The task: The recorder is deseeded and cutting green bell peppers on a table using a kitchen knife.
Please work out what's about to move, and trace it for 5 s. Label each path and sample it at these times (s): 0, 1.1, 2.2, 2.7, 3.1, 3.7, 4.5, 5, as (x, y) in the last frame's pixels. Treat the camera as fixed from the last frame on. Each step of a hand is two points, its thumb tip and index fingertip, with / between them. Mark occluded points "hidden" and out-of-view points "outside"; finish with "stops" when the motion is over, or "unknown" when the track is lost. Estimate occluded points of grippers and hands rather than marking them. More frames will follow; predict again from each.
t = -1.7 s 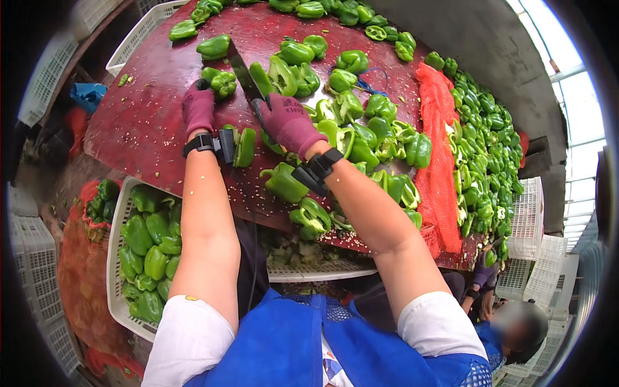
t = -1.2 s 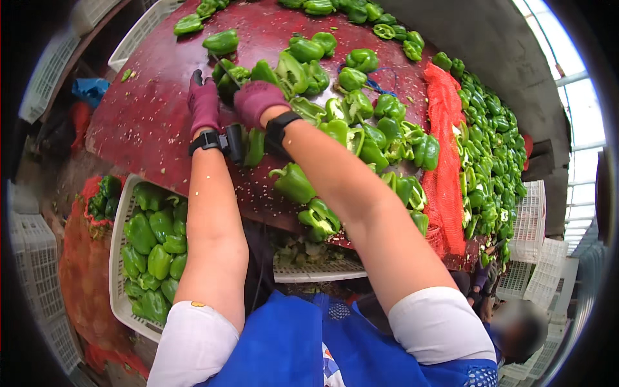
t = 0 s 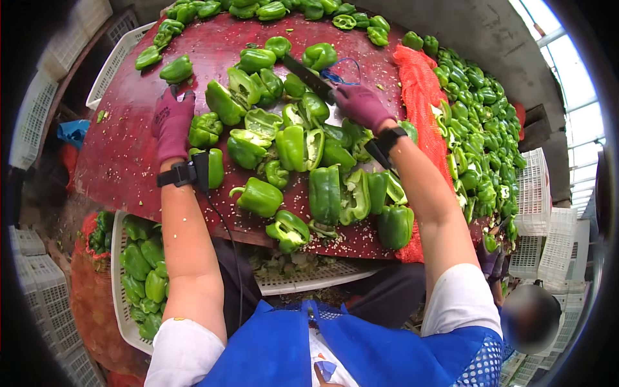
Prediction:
kitchen knife with wooden handle: (309, 79) (326, 67) (253, 48) (253, 75) (298, 33) (284, 50) (228, 41) (151, 81)
round green bell pepper: (319, 56) (328, 59) (350, 66) stops
green bell pepper: (176, 69) (176, 69) (176, 69) (176, 69) (176, 69) (176, 69) (176, 69) (136, 100)
left hand: (190, 91)/(175, 87) (197, 87)/(181, 81) (207, 90)/(190, 78) (215, 98)/(197, 85) (213, 98)/(194, 84) (212, 97)/(191, 84) (179, 101)/(161, 98) (160, 92)/(151, 92)
right hand: (333, 92)/(339, 95) (326, 72)/(330, 76) (271, 60)/(284, 57) (277, 95)/(283, 93) (283, 53)/(293, 53) (290, 67)/(295, 64) (240, 60)/(244, 60) (197, 72)/(199, 70)

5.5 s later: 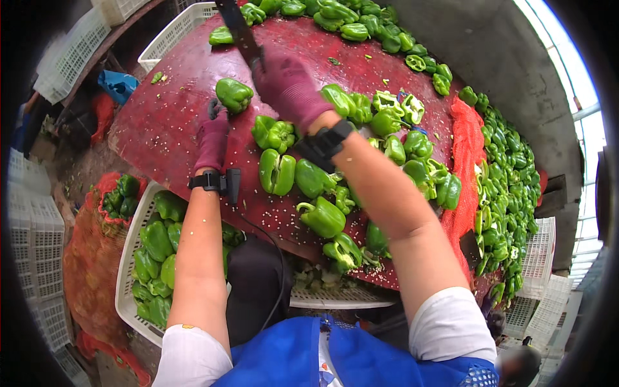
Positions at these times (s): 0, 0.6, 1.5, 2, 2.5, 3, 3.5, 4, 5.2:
kitchen knife with wooden handle: (238, 31) (308, 85) (450, 228) stops
green bell pepper: (233, 94) (239, 103) (276, 179) stops
green bell pepper half: (339, 254) (339, 254) (354, 244) (354, 249) (323, 235) (169, 218) hidden hidden hidden
green bell pepper half: hidden hidden hidden hidden hidden (340, 251) (340, 251) (335, 241) (347, 294)
left hand: (223, 104)/(220, 97) (228, 113)/(223, 98) (375, 258)/(380, 233) (381, 285)/(391, 269) (346, 260)/(356, 239) (172, 260)/(164, 233) (197, 321)/(192, 306) (197, 306)/(186, 288) (344, 305)/(349, 288)
right hand: (254, 66)/(260, 64) (331, 129)/(328, 126) (399, 282)/(381, 278) (364, 276)/(368, 261) (347, 291)/(357, 267) (346, 282)/(349, 265) (348, 279)/(353, 263) (332, 255)/(356, 223) (330, 297)/(337, 279)

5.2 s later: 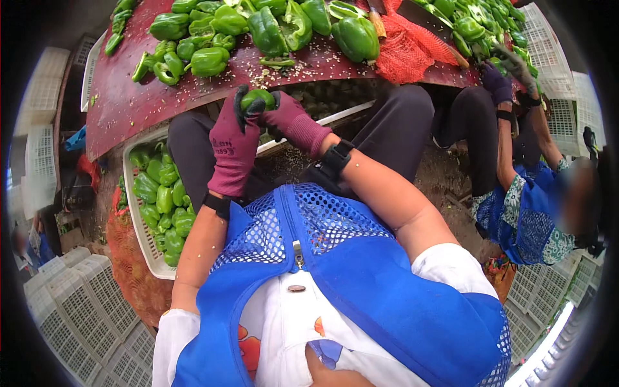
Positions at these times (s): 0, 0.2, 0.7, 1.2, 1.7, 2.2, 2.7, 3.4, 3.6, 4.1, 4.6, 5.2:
green bell pepper half: (256, 101) (254, 99) (247, 96) (229, 109) (245, 120) (238, 112) (198, 127) (170, 248) hidden hidden hidden hidden
long green bell pepper half: (267, 33) (267, 33) (267, 33) (267, 33) (267, 33) (267, 33) (267, 33) (267, 33) (267, 33) (242, 50) (239, 65) (241, 84)
long green bell pepper half: (296, 25) (296, 25) (296, 25) (296, 25) (296, 25) (296, 25) (296, 25) (296, 25) (296, 25) (296, 25) (270, 37) (271, 36)
left hand: (252, 109)/(240, 88) (250, 104)/(240, 86) (234, 96)/(225, 87) (208, 105)/(216, 99) (227, 106)/(229, 100) (219, 100)/(221, 94) (192, 130)/(187, 114) (173, 251)/(167, 249) (147, 227)/(138, 223) (238, 65)/(238, 56) (232, 75)/(237, 68) (247, 96)/(235, 86)
right hand: (248, 116)/(265, 104) (244, 112)/(256, 105) (253, 105)/(262, 99) (273, 107)/(279, 95) (258, 130)/(255, 106) (267, 112)/(264, 114) (292, 112)/(291, 97) (301, 86)/(305, 72) (278, 50)/(294, 32) (245, 72)/(257, 53) (272, 42)/(276, 36) (253, 93)/(241, 61)

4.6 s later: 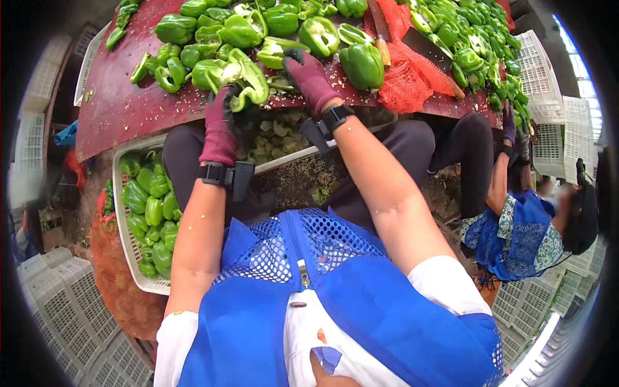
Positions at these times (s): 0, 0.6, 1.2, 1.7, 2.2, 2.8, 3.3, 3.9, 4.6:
long green bell pepper half: (246, 79) (246, 100) (255, 110) (241, 119) (242, 112) (214, 114) (236, 113) (257, 117) (151, 269)
left hand: (238, 89)/(243, 82) (252, 113)/(239, 101) (247, 127)/(241, 105) (225, 124)/(222, 109) (259, 149)/(235, 95) (201, 131)/(215, 113) (234, 135)/(236, 108) (256, 151)/(235, 99) (160, 266)/(146, 272)
right hand: (282, 59)/(286, 53) (258, 111)/(250, 76) (267, 110)/(267, 97) (292, 126)/(297, 93) (251, 104)/(242, 100) (253, 109)/(266, 106) (258, 119)/(266, 121) (298, 103)/(292, 96) (311, 106)/(312, 94)

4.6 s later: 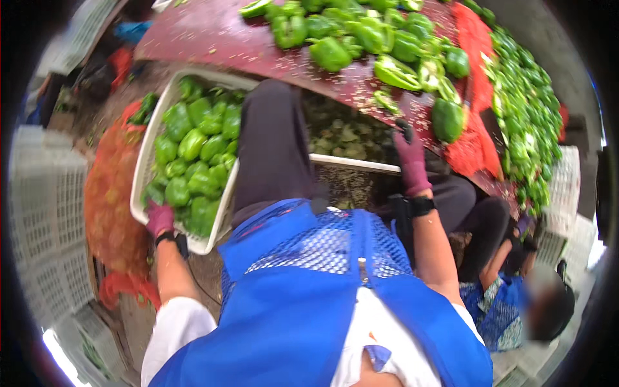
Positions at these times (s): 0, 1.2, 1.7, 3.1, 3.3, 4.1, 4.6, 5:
long green bell pepper half: (398, 74) (367, 110) (355, 102) (379, 87) (225, 82) hidden hidden hidden
large green bell pepper half: (447, 120) (447, 120) (447, 120) (447, 120) (447, 120) (441, 114) (418, 104) (406, 83)
large green bell pepper half: hidden hidden hidden hidden hidden hidden (423, 120) (422, 104)
left hand: (166, 196)/(147, 194) (356, 81)/(384, 91) (349, 75)/(369, 77) (365, 108)/(401, 88) (247, 92)/(226, 55) (185, 109)/(165, 95) (421, 115)/(412, 75) (397, 88)/(401, 86)
right hand: (398, 131)/(401, 122) (396, 130)/(394, 113) (364, 136)/(367, 130) (411, 130)/(412, 122) (410, 140)/(411, 132) (446, 110)/(463, 111) (422, 114)/(435, 98) (430, 101)/(433, 95)

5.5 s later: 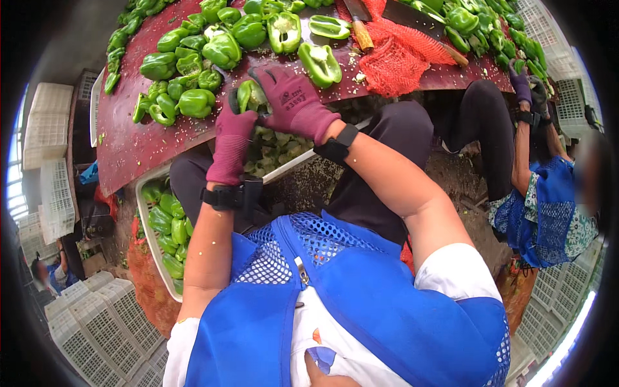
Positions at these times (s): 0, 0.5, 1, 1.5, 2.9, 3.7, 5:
large green bell pepper half: (251, 96) (263, 99) (228, 118) (154, 132) (205, 282) (210, 287) hidden
large green bell pepper half: (319, 64) (319, 64) (319, 64) hidden (324, 61) (295, 83) (264, 130)
left hand: (252, 111)/(239, 90) (256, 116)/(247, 92) (218, 126)/(213, 108) (152, 137)/(144, 114) (224, 285)/(203, 276) (182, 260)/(168, 254) (265, 168)/(268, 124)
right hand: (259, 111)/(258, 70) (268, 106)/(273, 82) (269, 116)/(272, 94) (286, 70)/(284, 54) (328, 55)/(332, 37) (299, 77)/(301, 64) (265, 133)/(255, 122)

